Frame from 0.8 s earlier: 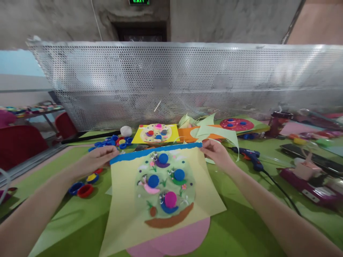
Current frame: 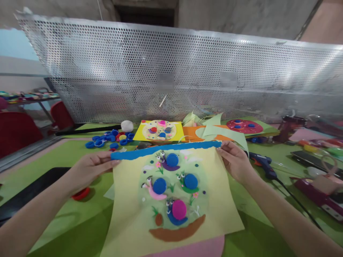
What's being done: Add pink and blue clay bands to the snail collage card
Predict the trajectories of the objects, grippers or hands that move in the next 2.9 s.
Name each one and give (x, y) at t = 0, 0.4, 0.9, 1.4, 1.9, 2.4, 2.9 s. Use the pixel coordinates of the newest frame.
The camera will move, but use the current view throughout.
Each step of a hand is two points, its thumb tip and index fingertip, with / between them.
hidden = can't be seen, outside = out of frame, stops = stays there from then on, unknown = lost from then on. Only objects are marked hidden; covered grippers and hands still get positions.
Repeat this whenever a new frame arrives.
pale yellow snail collage card with blue clay band: (173, 195) (177, 198) (177, 200) (176, 202) (175, 203) (180, 212) (176, 228)
right hand: (216, 149)/(220, 148) (214, 152)/(214, 148) (204, 164)/(201, 156) (205, 168)/(200, 158) (205, 167)/(200, 159) (204, 172)/(198, 165) (190, 171)/(184, 165)

